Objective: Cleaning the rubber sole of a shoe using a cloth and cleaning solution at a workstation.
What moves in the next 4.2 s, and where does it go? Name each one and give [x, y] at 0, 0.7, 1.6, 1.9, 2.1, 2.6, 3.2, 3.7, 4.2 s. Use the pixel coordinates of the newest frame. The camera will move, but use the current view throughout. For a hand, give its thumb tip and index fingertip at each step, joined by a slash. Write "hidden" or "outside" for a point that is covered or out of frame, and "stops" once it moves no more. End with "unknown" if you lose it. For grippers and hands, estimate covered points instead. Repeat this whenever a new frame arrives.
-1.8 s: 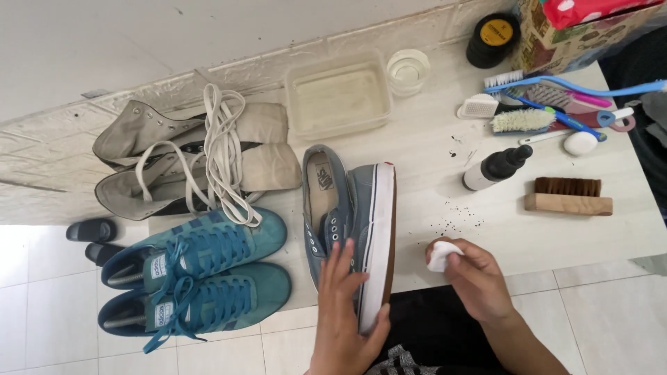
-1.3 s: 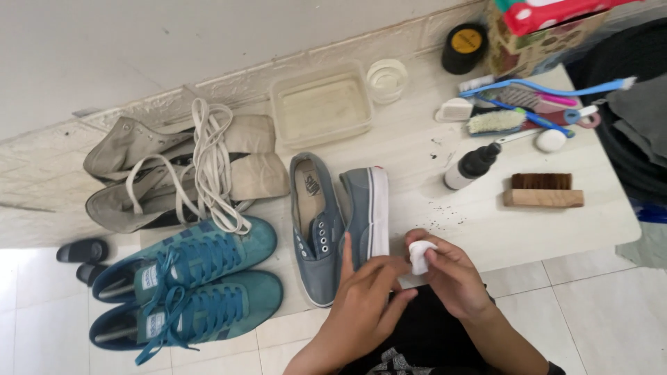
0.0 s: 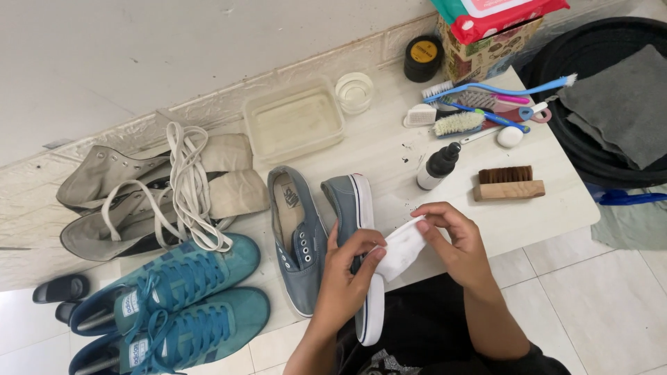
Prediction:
spray bottle with black top: [438, 167] [434, 178] [416, 249] [415, 249] [415, 249] [415, 250] [455, 229] [440, 173] [439, 174]
left hand: [383, 249]/[384, 249] [388, 250]/[385, 242] [397, 245]/[402, 217] [399, 245]/[401, 215] [399, 246]/[403, 216] [400, 246]/[404, 216] [407, 255]/[395, 223] [388, 253]/[383, 231] [386, 253]/[399, 226]
right hand: [420, 223]/[413, 217] [424, 187]/[453, 148] [407, 255]/[409, 229] [407, 255]/[409, 230] [407, 256]/[412, 231] [408, 257]/[411, 231] [456, 237]/[476, 205] [432, 181]/[463, 152] [409, 235]/[389, 221]

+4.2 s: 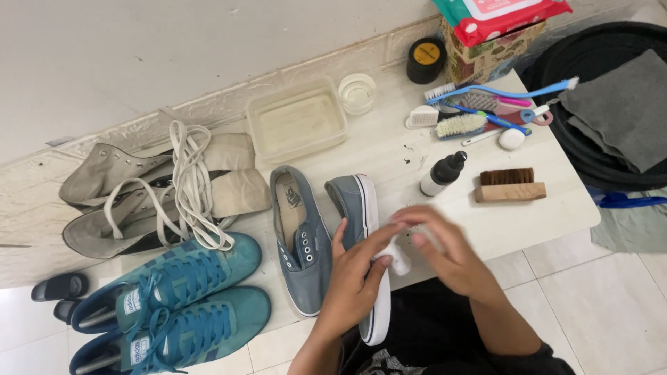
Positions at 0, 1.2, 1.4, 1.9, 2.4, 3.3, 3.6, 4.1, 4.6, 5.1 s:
blue-grey canvas sneaker with white sole: [364, 252] [361, 253] [358, 252] [354, 256] [355, 268] [343, 278] [342, 266] [360, 267] stops
small white cloth: [395, 257] [399, 267] [398, 267] [396, 271] [399, 264] [414, 244] [388, 256] [433, 244] [442, 255] [445, 247]
left hand: [390, 253]/[403, 226] [403, 276]/[397, 255] [400, 274]/[396, 265] [395, 276]/[391, 264] [389, 265]/[385, 263] [381, 282]/[335, 232] [363, 258]/[317, 218] [353, 242]/[320, 219] [349, 248]/[326, 221] [352, 246]/[321, 216]
right hand: [413, 235]/[393, 221] [405, 258]/[399, 265] [403, 257]/[398, 267] [405, 269]/[395, 270] [402, 258]/[390, 246] [408, 242]/[405, 239] [381, 256]/[376, 255] [421, 245]/[419, 244] [432, 254]/[426, 256] [436, 242]/[429, 247]

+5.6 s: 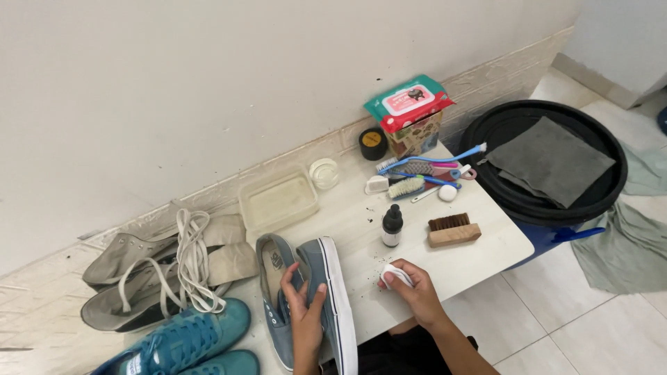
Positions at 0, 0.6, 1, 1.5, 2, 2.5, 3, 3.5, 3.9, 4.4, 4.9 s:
blue-grey canvas sneaker with white sole: [330, 304] [335, 301] [335, 303] [336, 302] [334, 302] [333, 301] [332, 299] [332, 298] [328, 294] [349, 277] [344, 291]
small white cloth: [395, 276] [394, 275] [392, 277] [391, 279] [391, 279] [388, 283] [388, 284] [387, 285] [389, 282] [401, 272] [432, 240]
left hand: [322, 287]/[299, 265] [326, 282]/[305, 263] [325, 282]/[306, 265] [324, 283]/[307, 265] [322, 282]/[307, 265] [322, 283]/[309, 266] [322, 283]/[313, 267] [320, 282]/[312, 268] [318, 283]/[309, 272] [340, 274]/[326, 265] [334, 280]/[320, 270]
right hand: [385, 274]/[383, 281] [383, 275]/[381, 281] [382, 277]/[380, 283] [382, 278]/[380, 285] [380, 279]/[378, 285] [377, 282]/[375, 288] [378, 284]/[376, 292] [376, 286]/[374, 292] [377, 283]/[378, 287] [392, 270]/[389, 274] [433, 236]/[426, 235]

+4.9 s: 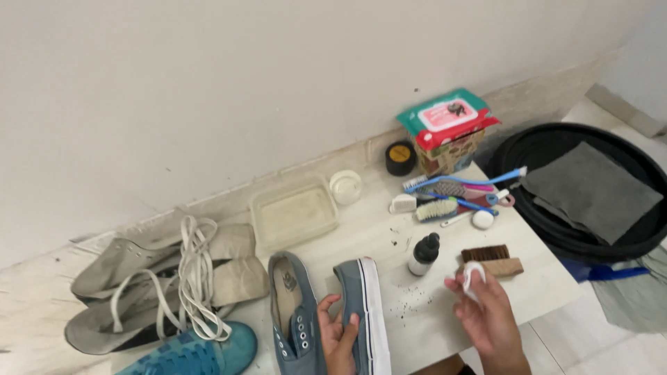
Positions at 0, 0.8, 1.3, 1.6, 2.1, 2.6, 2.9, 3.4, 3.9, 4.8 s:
blue-grey canvas sneaker with white sole: [366, 326] [362, 324] [362, 321] [361, 322] [362, 309] [366, 306] [366, 306] [364, 306] [382, 317] [372, 318]
small white cloth: [473, 277] [483, 262] [472, 251] [462, 251] [452, 238] [469, 220] [476, 212] [473, 237] [436, 268] [391, 291]
spray bottle with black top: [423, 255] [423, 255] [423, 255] [423, 255] [423, 249] [437, 230] stops
left hand: [355, 312]/[339, 299] [351, 315]/[336, 301] [351, 314]/[337, 301] [351, 317]/[335, 302] [353, 317]/[340, 304] [361, 318]/[344, 308] [364, 319]/[345, 308] [361, 320]/[342, 307] [377, 303]/[358, 291] [365, 302]/[358, 284]
right hand: [474, 273]/[465, 270] [488, 251]/[477, 250] [474, 244]/[462, 241] [463, 246]/[461, 243] [446, 231]/[443, 236] [464, 213]/[458, 215] [474, 204]/[469, 208] [472, 232]/[471, 243] [428, 269]/[426, 279] [395, 294]/[392, 290]

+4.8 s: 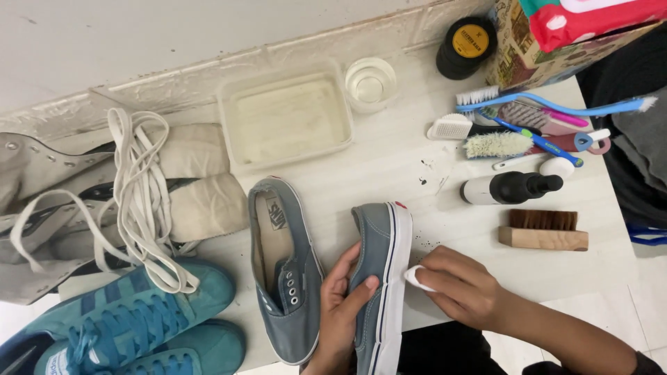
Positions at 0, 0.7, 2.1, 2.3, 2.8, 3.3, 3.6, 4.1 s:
small white cloth: [417, 277] [411, 277] [406, 279] [404, 298] [406, 282] [405, 311] [404, 310] [410, 274]
left hand: [376, 277]/[366, 241] [369, 276]/[360, 239] [381, 291]/[354, 244] stops
right hand: [422, 283]/[418, 275] [416, 276]/[414, 276] [415, 282]/[410, 275] [423, 312]/[408, 297] [414, 283]/[407, 279] [412, 312]/[408, 304] [416, 317]/[407, 306] [416, 277]/[410, 271]

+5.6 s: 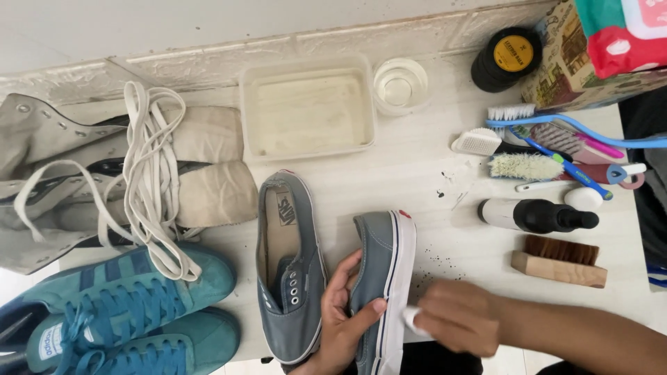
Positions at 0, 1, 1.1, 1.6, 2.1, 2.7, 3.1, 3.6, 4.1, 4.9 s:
blue-grey canvas sneaker with white sole: [382, 299] [380, 299] [380, 299] [380, 293] [372, 295] [375, 282] [380, 278] [391, 281] [397, 307] [396, 305]
small white cloth: [413, 319] [414, 309] [412, 318] [416, 305] [420, 299] [444, 324] [444, 313] [461, 309] [440, 297] [431, 314]
left hand: [384, 300]/[365, 252] [382, 299]/[362, 251] [381, 299]/[363, 251] [379, 297]/[358, 251] [374, 298]/[351, 253] [383, 295]/[370, 264] [391, 301]/[376, 275] [404, 301]/[389, 269] [405, 301]/[396, 280] [404, 302]/[395, 277]
right hand: [427, 331]/[417, 317] [428, 315]/[418, 305] [427, 327]/[418, 317] [430, 312]/[421, 302] [433, 304]/[422, 298] [451, 332]/[437, 322] [455, 317]/[443, 315] [477, 318]/[457, 310] [439, 301]/[434, 295] [445, 310]/[428, 312]

